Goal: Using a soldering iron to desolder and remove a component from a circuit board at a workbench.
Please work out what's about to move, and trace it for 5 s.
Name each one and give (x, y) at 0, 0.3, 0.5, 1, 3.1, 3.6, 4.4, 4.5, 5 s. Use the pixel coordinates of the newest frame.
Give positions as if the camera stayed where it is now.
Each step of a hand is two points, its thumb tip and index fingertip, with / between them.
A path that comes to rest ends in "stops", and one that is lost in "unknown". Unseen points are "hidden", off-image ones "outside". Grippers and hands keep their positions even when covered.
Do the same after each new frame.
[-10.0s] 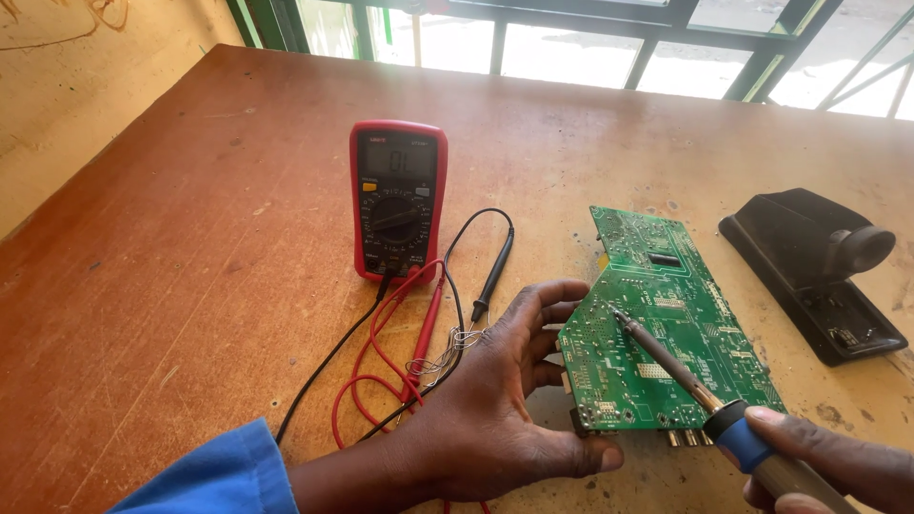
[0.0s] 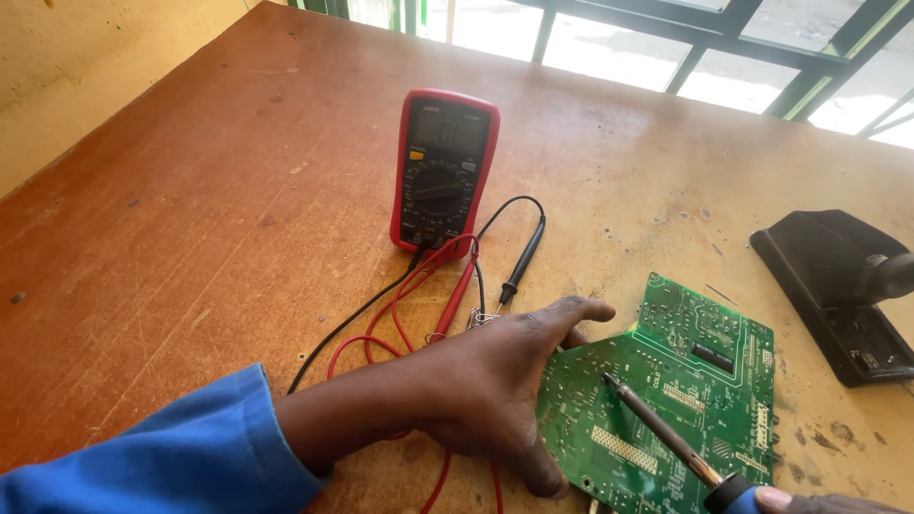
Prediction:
soldering iron with blue handle: hidden (744, 461) (748, 401) (744, 414) (837, 421) (827, 414) (846, 419) (847, 416) (841, 404)
green circuit board: (671, 400) (675, 384) (677, 365) (676, 356) (691, 381) (686, 382) (697, 389) (685, 388) (685, 388)
left hand: (555, 495)/(615, 315) (567, 464)/(625, 300) (575, 418)/(623, 261) (577, 410)/(629, 275) (633, 380)/(648, 326) (628, 388)/(647, 332) (578, 330)/(607, 301) (571, 316)/(592, 277) (603, 320)/(588, 295)

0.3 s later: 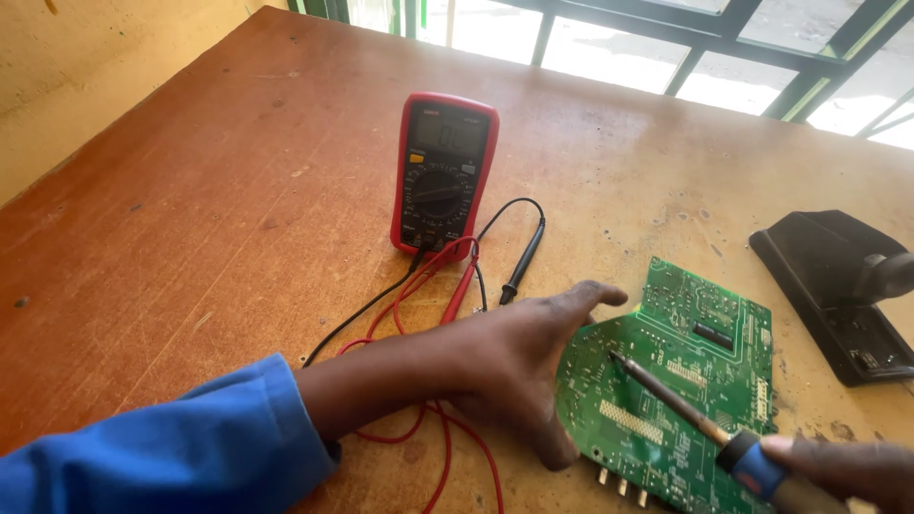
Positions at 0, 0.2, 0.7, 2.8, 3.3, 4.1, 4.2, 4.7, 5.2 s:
soldering iron with blue handle: (747, 460) (750, 400) (746, 413) (840, 421) (829, 414) (849, 419) (850, 416) (843, 404) (758, 400)
green circuit board: (677, 383) (679, 363) (678, 354) (693, 379) (689, 380) (700, 387) (687, 386) stops
small black capacitor: hidden hidden hidden hidden hidden hidden (586, 302) (596, 296) (604, 295)
left hand: (570, 462)/(627, 299) (578, 417)/(625, 260) (579, 408)/(630, 275) (635, 378)/(649, 324) (630, 387)/(649, 330) (580, 330)/(609, 300) (573, 315)/(593, 277) (604, 319)/(589, 294) (610, 311)/(602, 308)
right hand: (808, 405)/(775, 353) (802, 439)/(767, 399) (783, 448)/(770, 398) (888, 392)/(849, 385) (871, 408)/(841, 374) (884, 416)/(855, 382) (842, 438)/(853, 376) (857, 427)/(855, 378) (789, 413)/(790, 456)

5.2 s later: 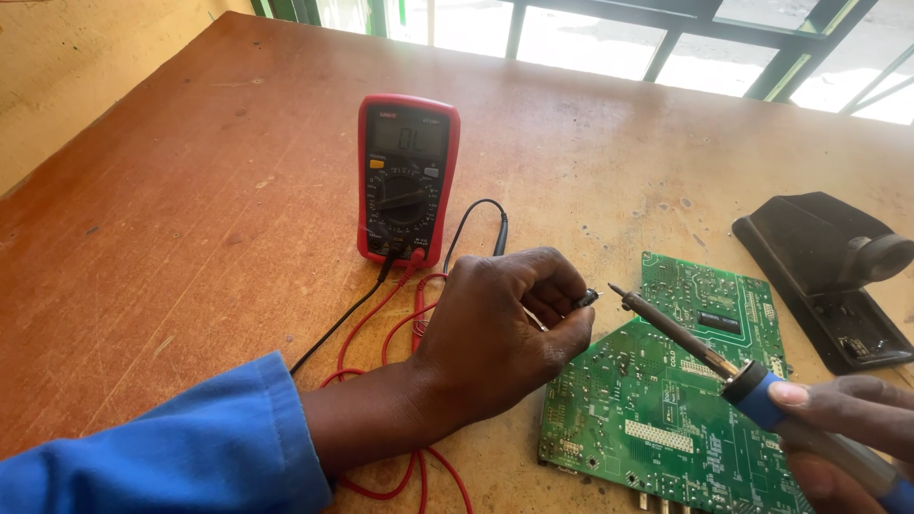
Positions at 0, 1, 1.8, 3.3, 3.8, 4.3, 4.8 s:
soldering iron with blue handle: (756, 393) (732, 378) (731, 403) (750, 423) (755, 425) (746, 432) (760, 421)
small black capacitor: (587, 298) (582, 280) (590, 284) (610, 296) (605, 296) (608, 301) (617, 311)
left hand: (594, 315)/(585, 312) (589, 291)/(565, 304) (592, 285)/(589, 287) (608, 299)/(597, 306) (606, 296)/(593, 302) (607, 308)/(596, 312) (613, 319)/(603, 322)
right hand: (787, 404)/(791, 449) (752, 447)/(745, 379) (775, 507)/(756, 403) (847, 347)/(772, 356) (823, 368)/(770, 356) (767, 405)/(753, 338) (810, 509)/(784, 411)

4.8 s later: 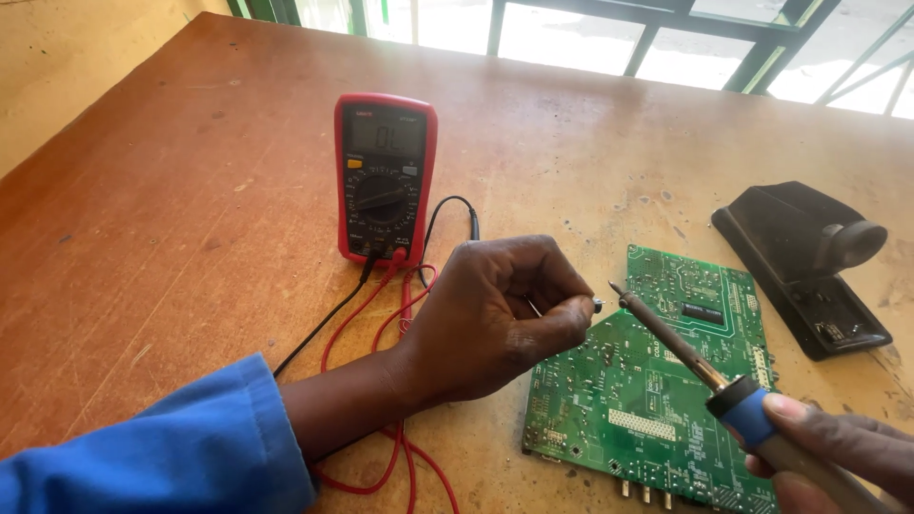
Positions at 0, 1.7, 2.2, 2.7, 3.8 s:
soldering iron with blue handle: (743, 408) (720, 418) (711, 422) (707, 419) (723, 416)
small black capacitor: (596, 304) (579, 280) stops
left hand: (592, 312)/(582, 315) (570, 270)/(564, 279) (573, 278)/(560, 284) (576, 271)/(561, 280) (581, 282)/(566, 283)
right hand: (792, 493)/(766, 397) (739, 437)/(720, 430) (739, 458)/(738, 465) (720, 462)/(721, 455) (724, 484)/(725, 395)

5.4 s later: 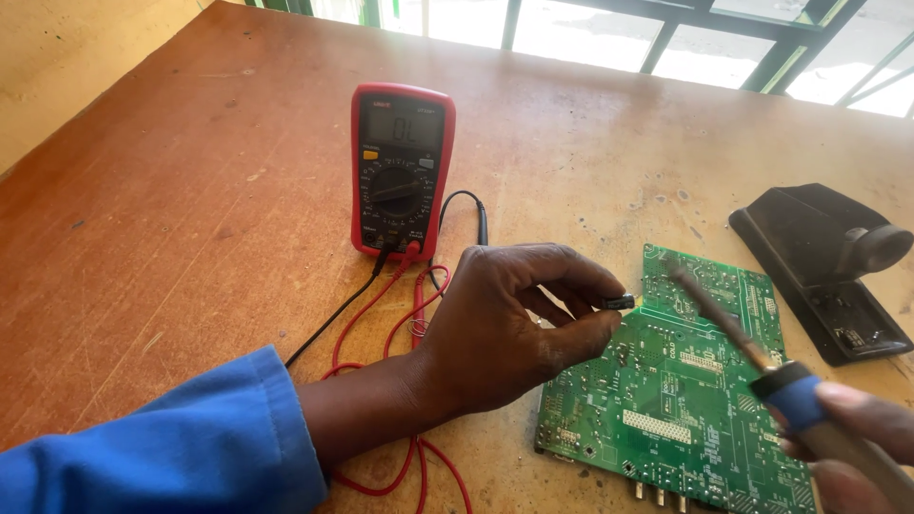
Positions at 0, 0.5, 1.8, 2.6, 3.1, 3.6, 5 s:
soldering iron with blue handle: hidden (790, 330) (732, 296) (737, 299) (730, 304) (752, 308) (728, 303)
small black capacitor: (617, 303) (658, 371) (664, 405) (663, 406) (666, 406) stops
left hand: (618, 321)/(626, 301) (649, 395)/(654, 365) (648, 416)/(660, 397) (650, 419)/(660, 399) (651, 421)/(659, 400) stops

